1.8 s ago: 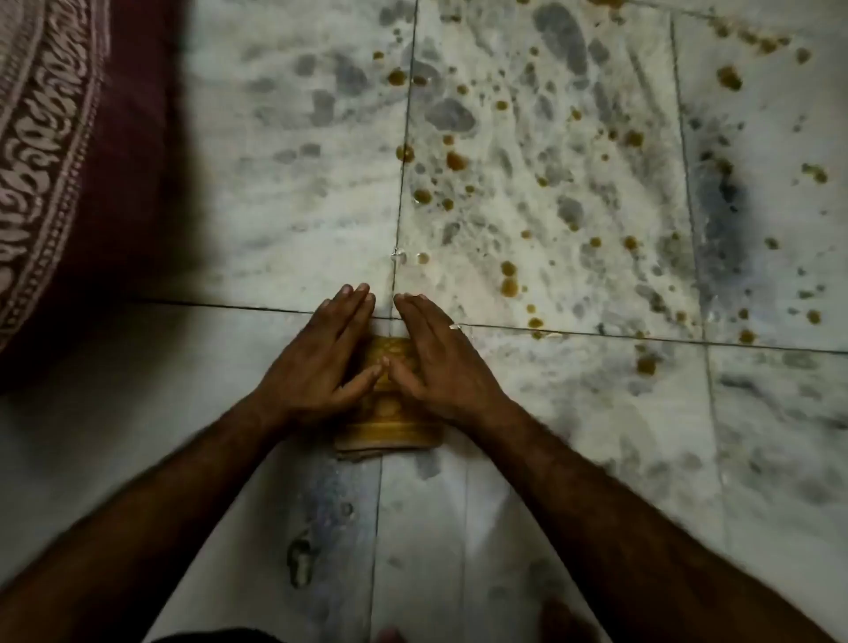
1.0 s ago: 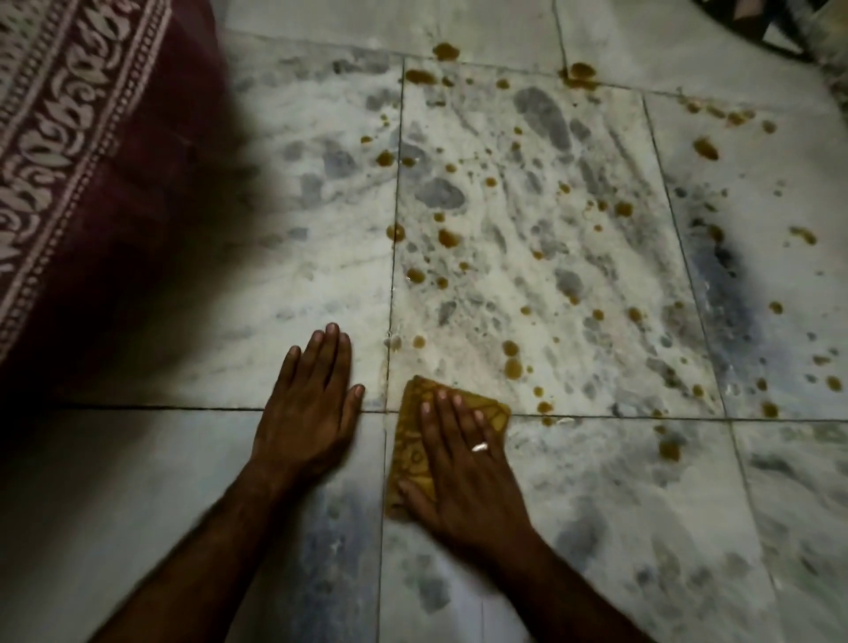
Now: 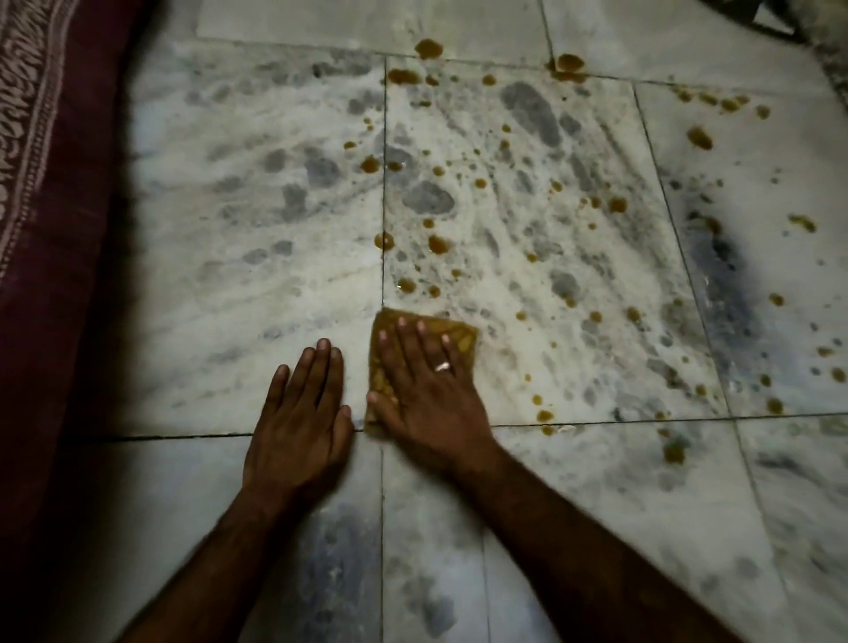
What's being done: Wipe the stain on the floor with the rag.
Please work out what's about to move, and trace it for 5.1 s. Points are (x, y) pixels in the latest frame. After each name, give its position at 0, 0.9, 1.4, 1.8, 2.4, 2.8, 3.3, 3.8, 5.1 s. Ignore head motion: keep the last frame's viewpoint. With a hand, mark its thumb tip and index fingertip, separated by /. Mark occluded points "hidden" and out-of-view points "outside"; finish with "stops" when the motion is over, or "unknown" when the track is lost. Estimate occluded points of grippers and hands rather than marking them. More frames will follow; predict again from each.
folded mustard-yellow rag: (421, 378) (557, 484) (538, 421) (696, 446) (681, 468) (661, 436) (731, 456) (732, 455) (733, 398)
left hand: (341, 412)/(331, 356) (443, 425)/(427, 374) (473, 406)/(463, 356) (475, 411)/(461, 356) (521, 412)/(503, 358) (604, 385)/(599, 339) (604, 390)/(593, 345) (613, 383)/(593, 345) (671, 406)/(653, 360)
right hand: (379, 390)/(392, 332) (527, 494)/(528, 433) (507, 426)/(510, 373) (660, 443)/(678, 395) (646, 468)/(661, 415) (634, 443)/(642, 389) (695, 446)/(700, 405) (699, 445)/(698, 397) (701, 401)/(699, 353)

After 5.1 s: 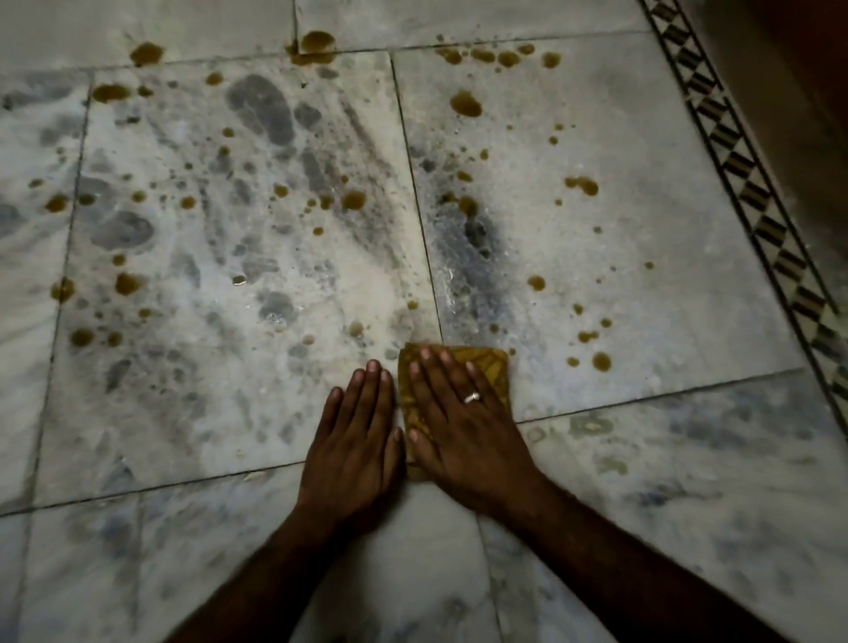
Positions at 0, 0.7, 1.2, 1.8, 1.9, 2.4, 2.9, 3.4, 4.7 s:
folded mustard-yellow rag: (456, 411) (502, 451) (553, 370) (612, 352) (594, 354) (642, 343) (643, 372) (616, 278) (599, 338)
left hand: (392, 428)/(380, 377) (428, 424)/(417, 373) (468, 403)/(451, 353) (483, 384)/(469, 333) (493, 374)/(476, 325) (519, 357)/(500, 308) (522, 346)/(502, 297) (525, 339)/(504, 283) (492, 369)/(478, 322)
right hand: (417, 421)/(422, 363) (469, 461)/(466, 399) (517, 374)/(531, 319) (575, 354)/(600, 301) (555, 356)/(576, 301) (609, 338)/(638, 292) (610, 371)/(631, 320) (583, 277)/(606, 237) (569, 342)/(582, 288)

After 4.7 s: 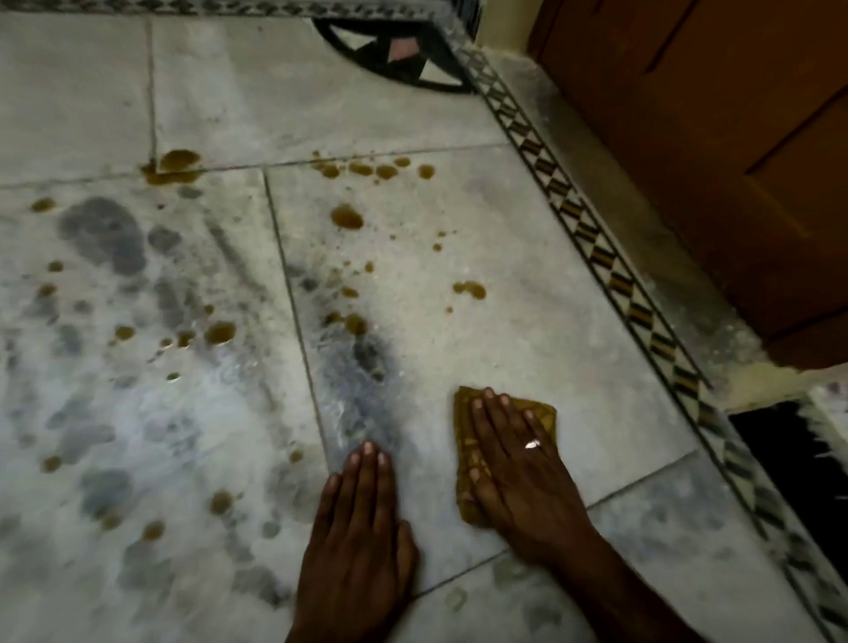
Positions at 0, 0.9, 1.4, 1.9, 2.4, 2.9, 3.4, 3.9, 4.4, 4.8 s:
folded mustard-yellow rag: (506, 459) (475, 379) (493, 316) (441, 369) (425, 328) (364, 372) (335, 392) (356, 399) (337, 428) (288, 538)
left hand: (397, 518)/(376, 460) (428, 427)/(412, 379) (422, 424)/(382, 377) (395, 407)/(372, 365) (370, 397)/(338, 357) (353, 452)/(319, 410) (347, 506)/(314, 464) (335, 551)/(295, 502) (302, 613)/(263, 556) (223, 632)/(184, 576)
right hand: (477, 467)/(481, 404) (451, 387)/(451, 336) (467, 320)/(474, 279) (422, 382)/(415, 331) (398, 335)/(400, 288) (344, 393)/(328, 341) (311, 409)/(297, 355) (325, 419)/(315, 362) (306, 450)/(293, 386) (264, 568)/(230, 499)

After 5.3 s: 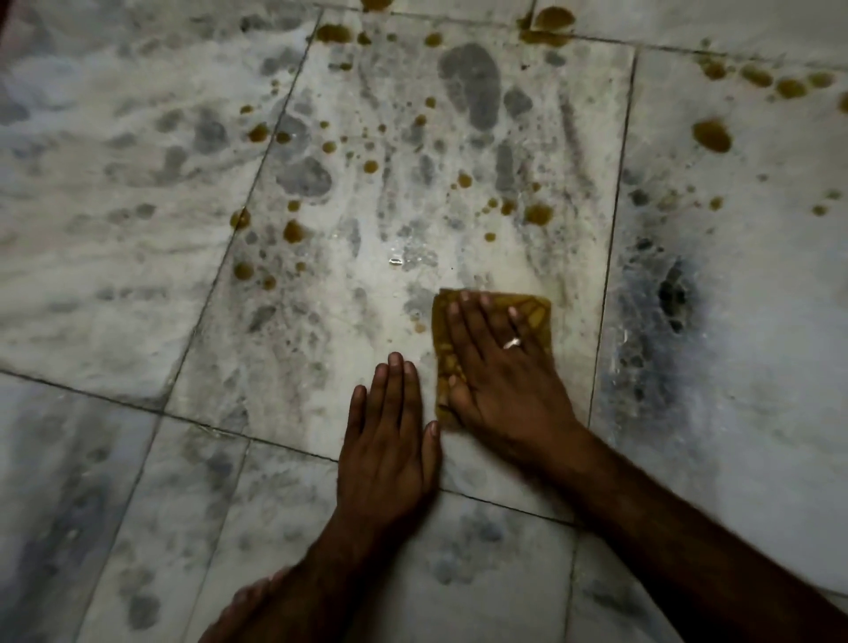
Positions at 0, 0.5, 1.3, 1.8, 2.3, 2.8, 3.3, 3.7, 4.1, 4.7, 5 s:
folded mustard-yellow rag: (493, 361) (464, 336) (435, 337) (426, 333) (435, 335) (440, 340) (441, 291) (426, 323) (374, 279) (333, 256) (351, 242)
left hand: (424, 421)/(401, 368) (374, 379)/(353, 332) (378, 376)/(351, 330) (377, 372)/(357, 329) (374, 368)/(351, 323) (380, 339)/(355, 299) (371, 342)/(347, 293) (344, 327)/(318, 285) (317, 325)/(288, 283) (286, 335)/(251, 300) (258, 323)/(219, 288)
right hand: (454, 373)/(461, 308) (429, 351)/(430, 288) (410, 363)/(393, 298) (413, 351)/(406, 310) (402, 364)/(380, 304) (411, 350)/(399, 289) (408, 306)/(411, 241) (407, 339)/(385, 277) (346, 294)/(336, 236) (304, 273)/(295, 218) (329, 255)/(317, 201)

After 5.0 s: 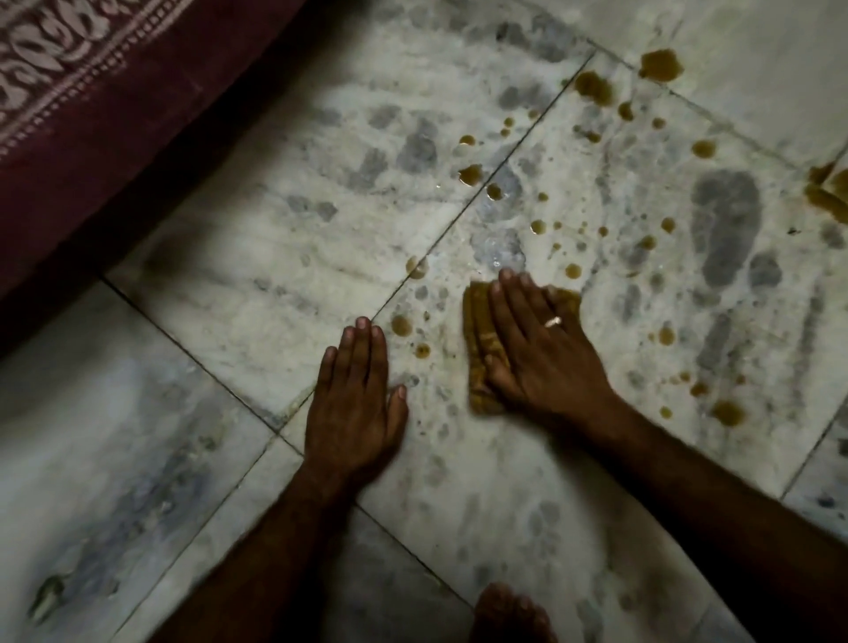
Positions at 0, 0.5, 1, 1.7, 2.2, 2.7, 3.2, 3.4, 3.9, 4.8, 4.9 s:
folded mustard-yellow rag: (522, 349) (486, 369) (457, 379) (551, 280) (557, 254) (543, 250) (541, 237) (548, 154) (554, 224) (563, 308) (560, 309)
left hand: (394, 383)/(370, 328) (368, 339)/(340, 290) (375, 321)/(348, 277) (438, 265)/(394, 204) (444, 264)/(398, 195) (446, 261)/(405, 190) (456, 189)/(438, 127) (452, 183)/(437, 124) (450, 172)/(439, 125) (505, 283)/(495, 231) (514, 292)/(504, 242)
right hand: (494, 351)/(504, 284) (462, 377)/(455, 310) (431, 395)/(409, 331) (515, 287)/(531, 220) (523, 260)/(542, 196) (520, 253)/(521, 194) (521, 247)/(517, 183) (517, 149)/(532, 96) (531, 221)/(530, 169) (533, 346)/(555, 274) (563, 347)/(578, 276)

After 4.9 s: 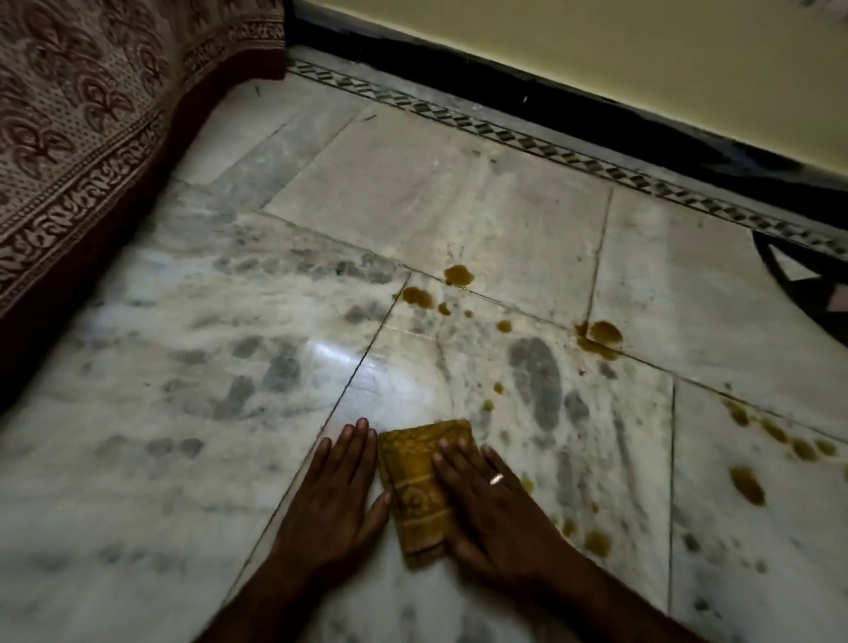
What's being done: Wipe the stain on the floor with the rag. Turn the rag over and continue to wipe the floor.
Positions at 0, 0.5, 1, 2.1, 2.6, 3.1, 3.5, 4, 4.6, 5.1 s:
folded mustard-yellow rag: (431, 489) (430, 483) (463, 478) (523, 570) (460, 516) (502, 482) (518, 481) (523, 478) (539, 553) (601, 596)
left hand: (387, 484)/(371, 435) (427, 566)/(422, 477) (444, 430)/(443, 429) (491, 565)/(481, 546) (419, 462)/(403, 431) (418, 423)/(406, 384) (406, 422)/(400, 378) (408, 420)/(401, 377) (434, 455)/(423, 409) (507, 483)/(509, 437)
right hand: (442, 527)/(437, 454) (482, 502)/(464, 484) (511, 438)/(511, 382) (555, 547)/(564, 502) (470, 489)/(473, 460) (468, 476)/(488, 423) (495, 481)/(500, 429) (502, 480)/(504, 431) (511, 560)/(518, 497) (570, 598)/(579, 532)

